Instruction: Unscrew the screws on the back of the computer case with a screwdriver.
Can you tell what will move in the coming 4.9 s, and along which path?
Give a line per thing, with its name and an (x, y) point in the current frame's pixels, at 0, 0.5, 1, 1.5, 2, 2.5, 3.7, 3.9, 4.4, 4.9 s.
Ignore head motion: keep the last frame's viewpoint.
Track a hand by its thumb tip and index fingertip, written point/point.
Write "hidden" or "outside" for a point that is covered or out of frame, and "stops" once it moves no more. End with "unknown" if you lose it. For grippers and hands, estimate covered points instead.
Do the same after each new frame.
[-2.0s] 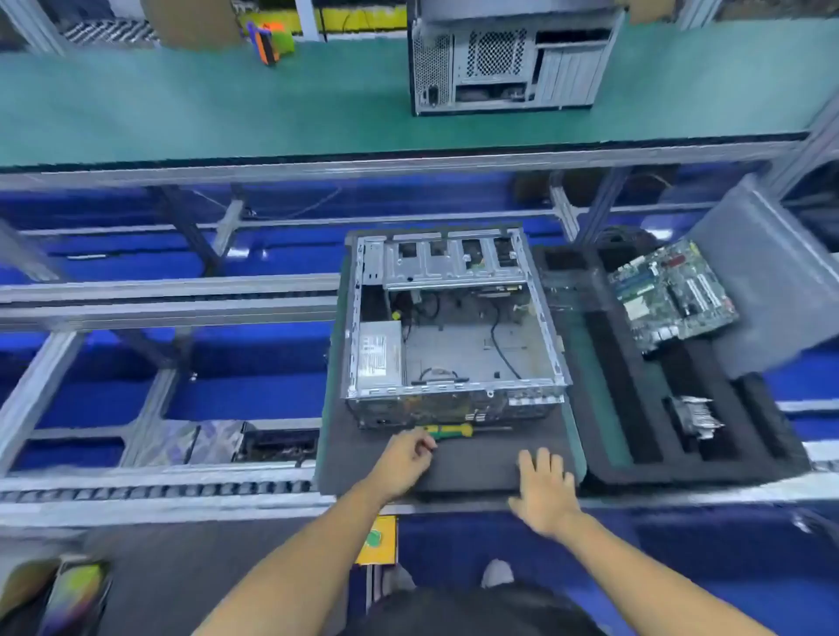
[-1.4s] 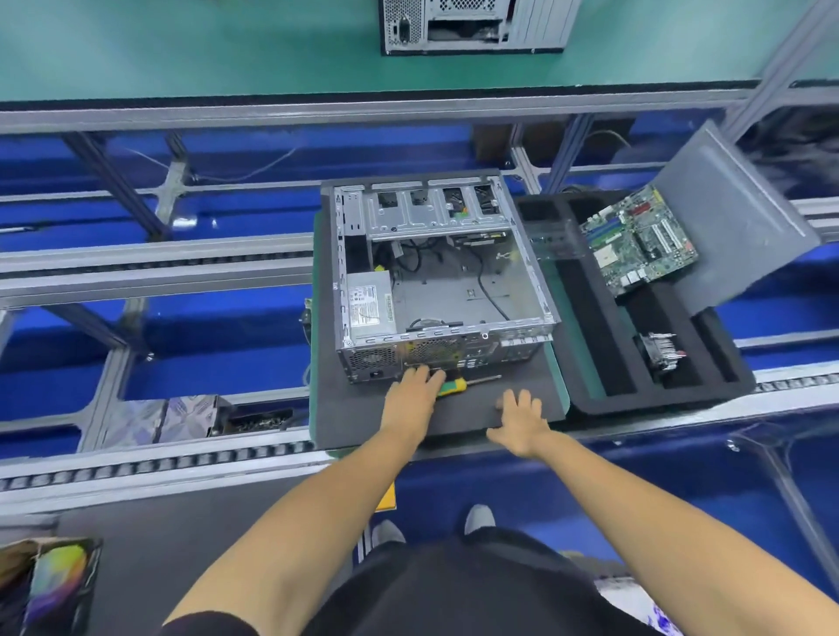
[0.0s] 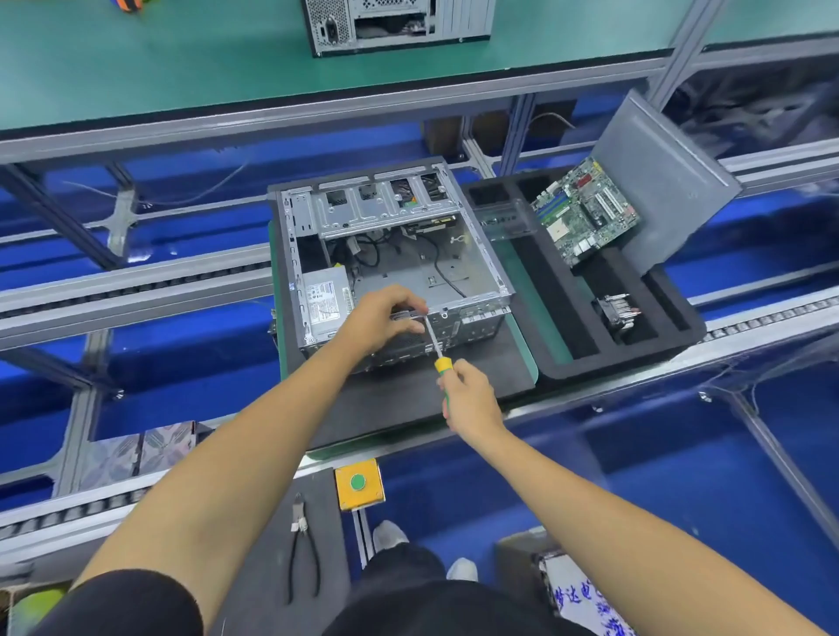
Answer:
left hand: (423, 333)/(421, 314) (429, 330)/(422, 309) (430, 331)/(423, 310) (429, 332)/(423, 310) (427, 331)/(423, 310) (426, 330)/(425, 311) (418, 335)/(430, 332) stops
right hand: (445, 375)/(441, 390) (449, 372)/(447, 389) (452, 376)/(447, 391) (452, 378)/(448, 391) (452, 376)/(447, 390) (445, 379)/(442, 389) (443, 372)/(451, 383) (440, 380)/(423, 395) (438, 386)/(438, 396) (441, 381)/(424, 395)

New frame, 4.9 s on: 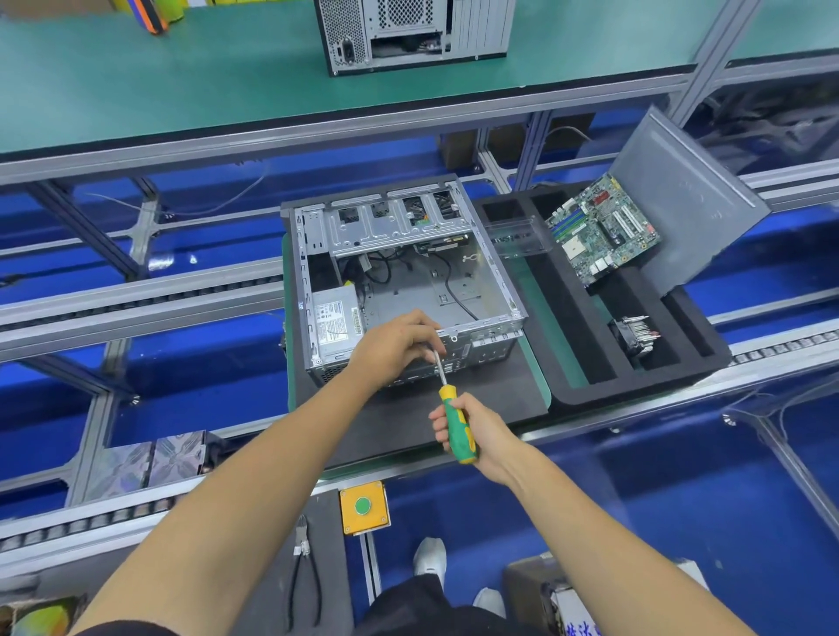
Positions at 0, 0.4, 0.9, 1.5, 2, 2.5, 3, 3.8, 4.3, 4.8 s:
right hand: (449, 406)/(431, 421) (442, 409)/(455, 413) (450, 410)/(444, 418) (459, 403)/(439, 416) (448, 400)/(451, 409) (456, 405)/(443, 416) (470, 408)/(438, 422) (452, 411)/(427, 420) (459, 426)/(448, 440) (459, 421)/(436, 437)

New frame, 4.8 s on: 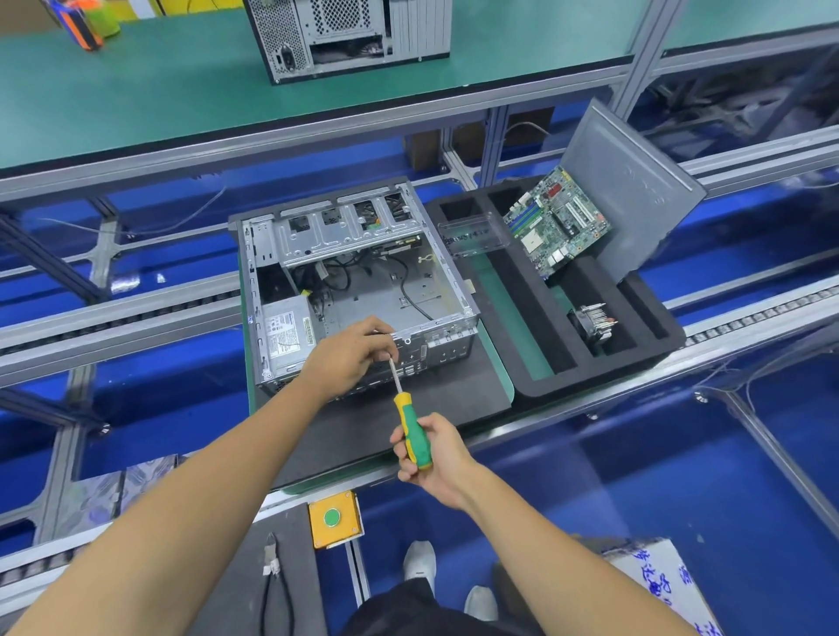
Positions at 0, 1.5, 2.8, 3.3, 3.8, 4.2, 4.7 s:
left hand: (376, 352)/(393, 358) (378, 350)/(392, 355) (376, 351)/(390, 354) (382, 350)/(395, 353) (377, 349)/(390, 343) (366, 338)/(380, 341) (377, 340)/(387, 341)
right hand: (417, 424)/(393, 443) (404, 414)/(393, 429) (415, 409)/(393, 424) (399, 420)/(410, 415) (401, 410)/(398, 419) (396, 407)/(404, 409) (406, 409)/(395, 421)

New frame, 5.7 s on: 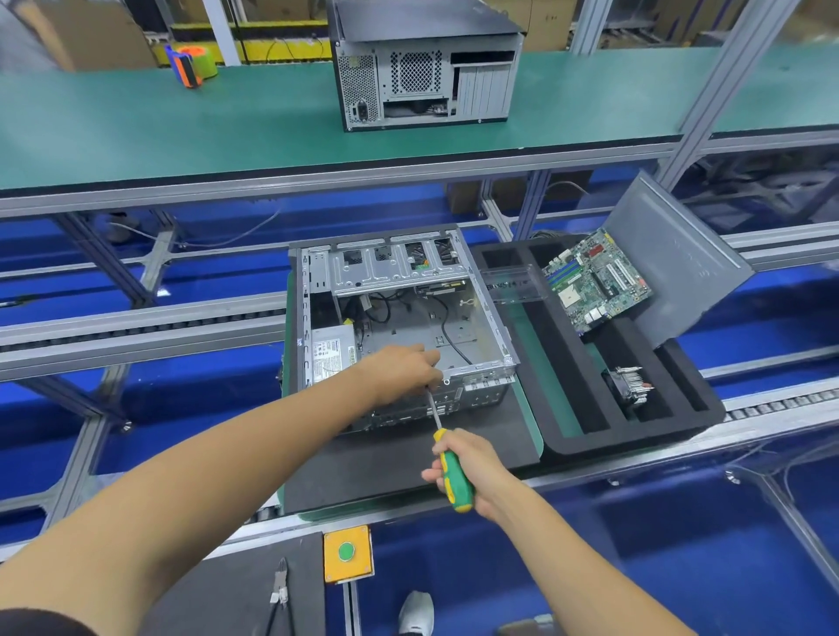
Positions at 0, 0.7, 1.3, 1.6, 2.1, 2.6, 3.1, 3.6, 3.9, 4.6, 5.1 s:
green and yellow screwdriver: (444, 446) (449, 446) (451, 442) (448, 445) (440, 444) (441, 449) (462, 464) (459, 471) (455, 469) (441, 458) (442, 457)
left hand: (404, 378)/(430, 380) (412, 380)/(429, 381) (429, 409)/(422, 413) (438, 392)/(441, 394) (426, 393)/(440, 390) (427, 387)/(439, 389) (409, 419)/(413, 423) (427, 441)/(419, 441) (429, 436)/(419, 441) (432, 421)/(430, 416) (432, 421)/(432, 418)
right hand: (433, 451)/(439, 455) (451, 448)/(433, 465) (432, 454)/(456, 450) (432, 448)/(439, 451) (444, 450)/(425, 470) (425, 460)/(426, 456) (450, 479)/(456, 476) (446, 484)/(448, 484) (444, 482)/(445, 483) (438, 463)/(431, 468) (439, 464)/(432, 465)

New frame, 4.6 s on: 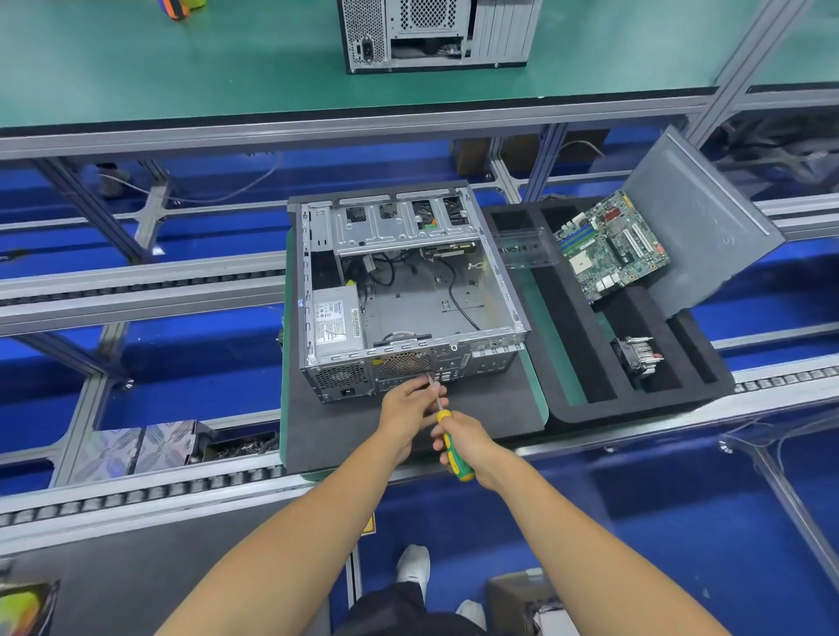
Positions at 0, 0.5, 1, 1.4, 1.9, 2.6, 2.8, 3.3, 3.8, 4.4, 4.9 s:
right hand: (442, 428)/(435, 434) (443, 430)/(436, 431) (442, 424)/(436, 431) (447, 442)/(428, 453) (446, 440)/(436, 446) (445, 440)/(449, 449) (439, 440)/(459, 441) (444, 436)/(427, 442) (431, 434)/(454, 438) (442, 439)/(429, 444) (425, 437)/(440, 445)

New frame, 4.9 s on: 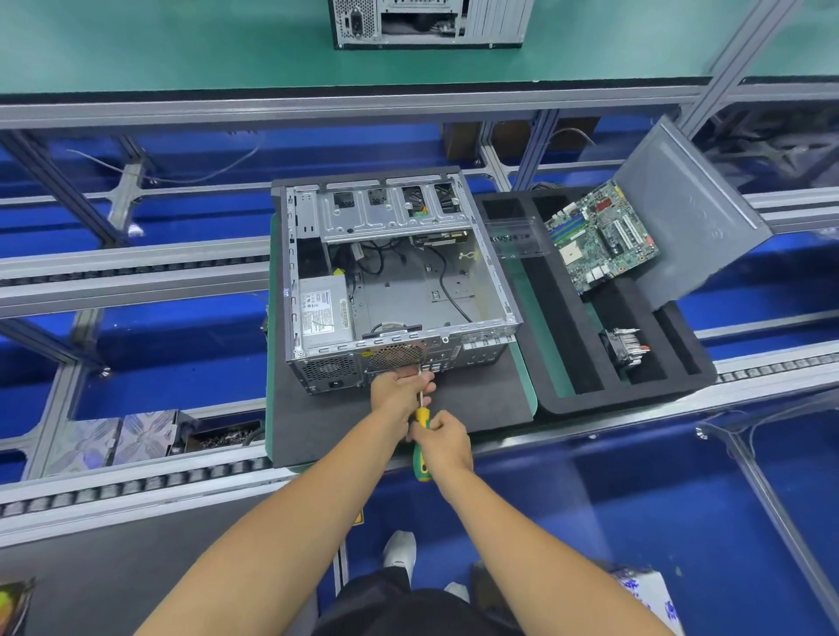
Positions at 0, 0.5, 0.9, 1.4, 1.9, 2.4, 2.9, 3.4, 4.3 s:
green and yellow screwdriver: (423, 421) (438, 420) (443, 417) (436, 418) (442, 418) (434, 418) stops
right hand: (414, 429)/(430, 438) (446, 442)/(424, 461) (442, 445)/(462, 451) (444, 447)/(421, 458) (439, 447)/(452, 446) (435, 443)/(443, 449) (434, 433)/(410, 446) (421, 433)/(433, 442) (421, 436)/(432, 440)

